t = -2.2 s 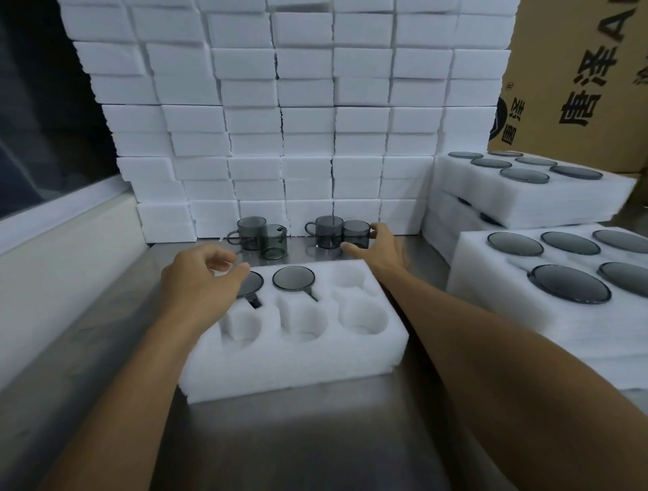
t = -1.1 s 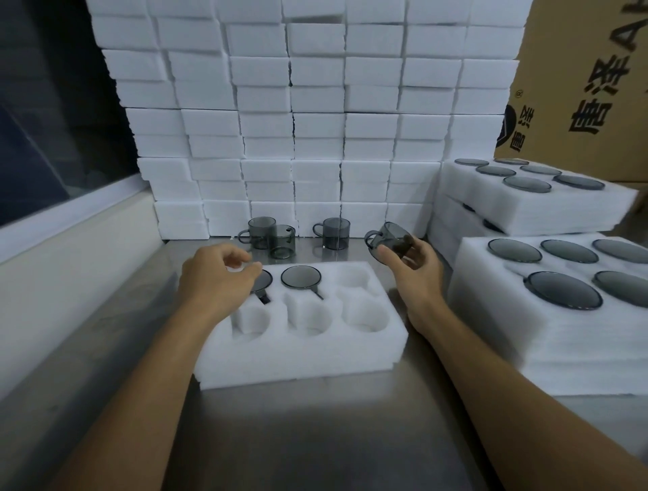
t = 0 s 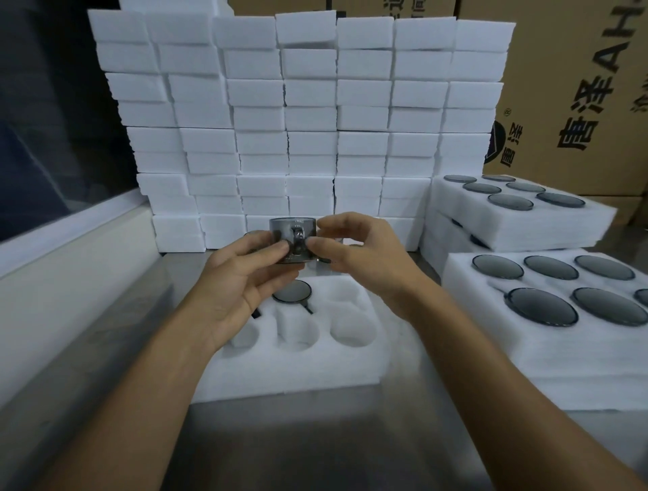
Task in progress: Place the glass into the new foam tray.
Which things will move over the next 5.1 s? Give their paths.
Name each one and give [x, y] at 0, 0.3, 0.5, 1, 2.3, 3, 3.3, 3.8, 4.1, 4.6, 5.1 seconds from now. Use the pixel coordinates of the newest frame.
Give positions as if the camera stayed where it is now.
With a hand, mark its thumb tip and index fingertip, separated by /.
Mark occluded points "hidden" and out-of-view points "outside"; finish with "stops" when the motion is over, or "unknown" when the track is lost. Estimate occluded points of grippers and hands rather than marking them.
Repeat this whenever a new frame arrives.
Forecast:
smoky glass cup with handle: [293, 240] [293, 247] [307, 248] [317, 248] [336, 274] [339, 278] [340, 279] [339, 280] [339, 282] [339, 285] [340, 288]
left hand: [284, 248]/[290, 239] [306, 256]/[288, 235] [327, 260]/[300, 233] [314, 265]/[304, 234] [335, 291]/[322, 240] [318, 294]/[331, 249] [313, 295]/[331, 255] [312, 294]/[331, 265] [313, 295]/[333, 267] [316, 298]/[340, 289] [318, 296]/[339, 296]
right hand: [308, 239]/[315, 227] [304, 229]/[315, 220] [306, 237]/[320, 220] [325, 247]/[324, 212] [325, 269]/[337, 258] [328, 268]/[355, 267] [325, 273]/[353, 268] [344, 268]/[352, 269] [345, 279]/[351, 273] [346, 289]/[346, 269] [346, 293]/[345, 277]

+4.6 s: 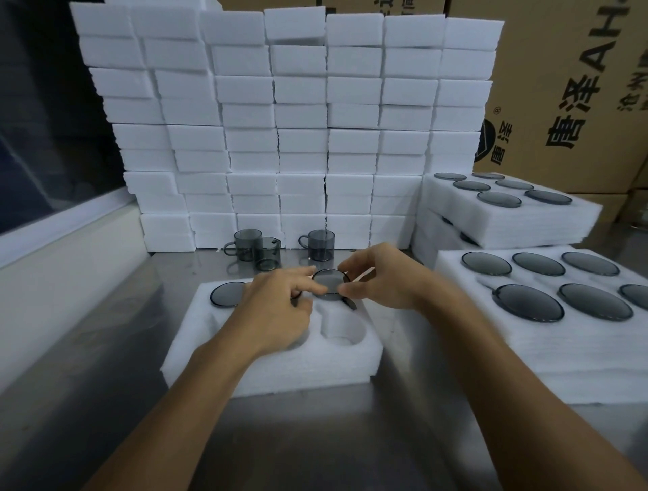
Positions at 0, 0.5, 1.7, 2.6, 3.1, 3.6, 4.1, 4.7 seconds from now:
smoky glass cup with handle: [321, 245] [321, 245] [321, 245] [318, 246] [321, 252] [314, 227] [318, 221] [292, 242]
white six-slot foam tray: [274, 333] [274, 333] [289, 320] [294, 319] [301, 320] [308, 321] [303, 323] [303, 323]
left hand: [306, 296]/[330, 287] [308, 295]/[330, 295] [250, 276]/[227, 266] [252, 278]/[228, 265] [259, 278]/[233, 268] [265, 281]/[238, 274] [307, 256]/[294, 220] [297, 278]/[280, 231]
right hand: [336, 287]/[337, 267] [337, 291]/[336, 275] [340, 262]/[339, 248] [314, 244]/[321, 243] [316, 253]/[326, 249] [303, 222]/[328, 195] [313, 208]/[332, 187] [277, 273]/[296, 208]

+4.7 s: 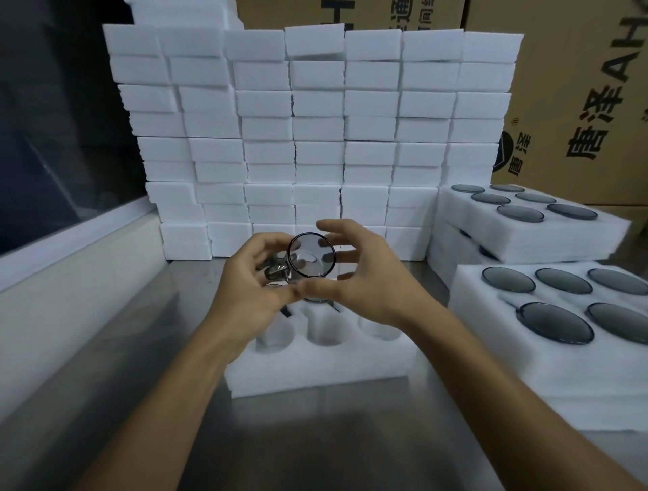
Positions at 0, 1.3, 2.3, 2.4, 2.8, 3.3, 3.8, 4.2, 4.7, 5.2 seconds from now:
smoky glass cup with handle: [311, 255] [297, 243] [302, 258] [293, 255] [290, 264] [278, 297] [269, 317] [270, 320] stops
left hand: [315, 292]/[299, 244] [315, 243]/[283, 233] [278, 248]/[289, 245] [268, 246]/[282, 243] [265, 252]/[266, 242] [269, 305]/[278, 261] [250, 330]/[265, 275] [242, 337]/[264, 289] [247, 340]/[272, 294] [249, 340]/[266, 300]
right hand: [296, 286]/[314, 221] [314, 235]/[315, 232] [292, 268]/[306, 238] [296, 270]/[306, 233] [288, 276]/[308, 247] [262, 315]/[290, 269] [261, 334]/[274, 300] [259, 337]/[284, 310] [269, 320]/[277, 299] [271, 328]/[277, 308]

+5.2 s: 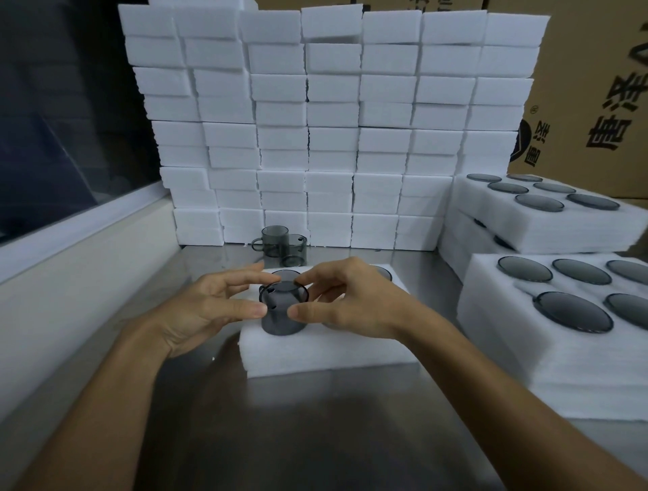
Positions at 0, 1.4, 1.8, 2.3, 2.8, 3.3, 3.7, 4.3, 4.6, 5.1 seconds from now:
smoky glass cup with handle: [294, 250] [294, 250] [294, 250] [294, 250] [294, 250] [294, 250] [287, 249] [306, 231] [325, 230] [371, 213]
left hand: [265, 321]/[282, 283] [273, 321]/[286, 285] [269, 330]/[287, 296] [269, 324]/[289, 300] [274, 327]/[292, 297] [253, 283]/[256, 270] [246, 288]/[248, 277] [246, 287]/[249, 277] [253, 283]/[255, 272] [309, 255]/[303, 224]
right hand: [287, 310]/[292, 292] [289, 320]/[297, 296] [285, 328]/[294, 302] [285, 326]/[289, 305] [284, 326]/[288, 300] [302, 239]/[309, 229] [288, 249]/[294, 247] [310, 228]/[315, 236] [326, 231]/[328, 241] [352, 229]/[355, 230]

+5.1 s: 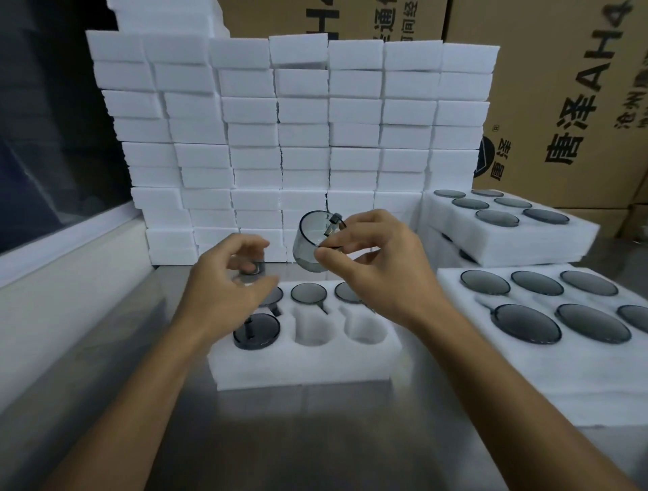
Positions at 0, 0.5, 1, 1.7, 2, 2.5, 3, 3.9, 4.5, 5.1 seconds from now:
smoky glass cup with handle: [317, 241] [290, 259] [288, 262] [300, 268] [297, 270] [303, 269] [303, 279] [314, 271] [318, 295] [313, 317]
left hand: [277, 276]/[270, 245] [304, 287]/[291, 236] [297, 272]/[277, 239] [280, 270]/[294, 252] [297, 298]/[282, 252] [297, 292]/[297, 237] [308, 291]/[301, 262] [327, 299]/[294, 232] [308, 316]/[297, 268] [303, 339]/[298, 296]
right hand: [316, 250]/[318, 251] [292, 290]/[303, 234] [304, 288]/[308, 229] [301, 275]/[314, 242] [304, 294]/[310, 242] [306, 292]/[306, 246] [314, 295]/[307, 254] [308, 284]/[319, 243] [316, 299]/[322, 277] [306, 322]/[316, 298]

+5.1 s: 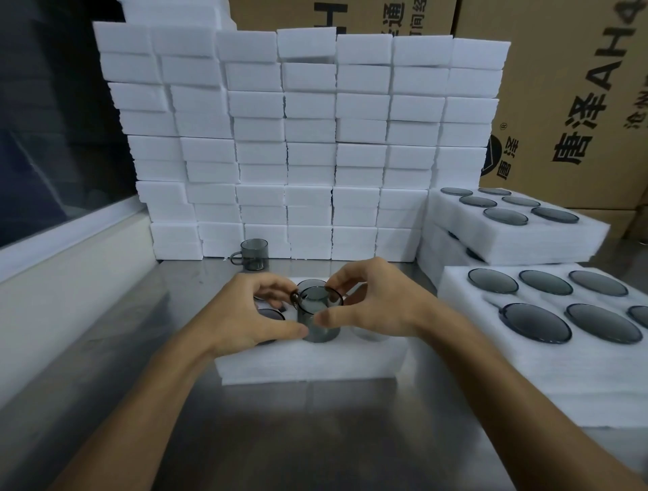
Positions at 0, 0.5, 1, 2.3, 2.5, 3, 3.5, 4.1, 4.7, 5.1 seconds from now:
smoky glass cup with handle: [254, 254] [254, 254] [254, 254] [254, 254] [254, 254] [254, 254] [247, 254] [262, 234] [322, 239] [305, 262]
left hand: [309, 335]/[303, 292] [311, 328]/[304, 294] [302, 320]/[303, 296] [288, 304]/[270, 285] [287, 303]/[269, 284] [285, 299]/[268, 287] [285, 299]/[269, 285] [287, 297]/[269, 284] [290, 246]/[293, 231] [321, 291]/[312, 233]
right hand: [312, 317]/[322, 294] [310, 331]/[330, 309] [308, 334]/[318, 302] [312, 281]/[317, 275] [282, 258]/[285, 248] [263, 253]/[266, 235] [255, 252]/[258, 251] [269, 226]/[273, 231] [344, 235]/[341, 239] [336, 268]/[315, 253]

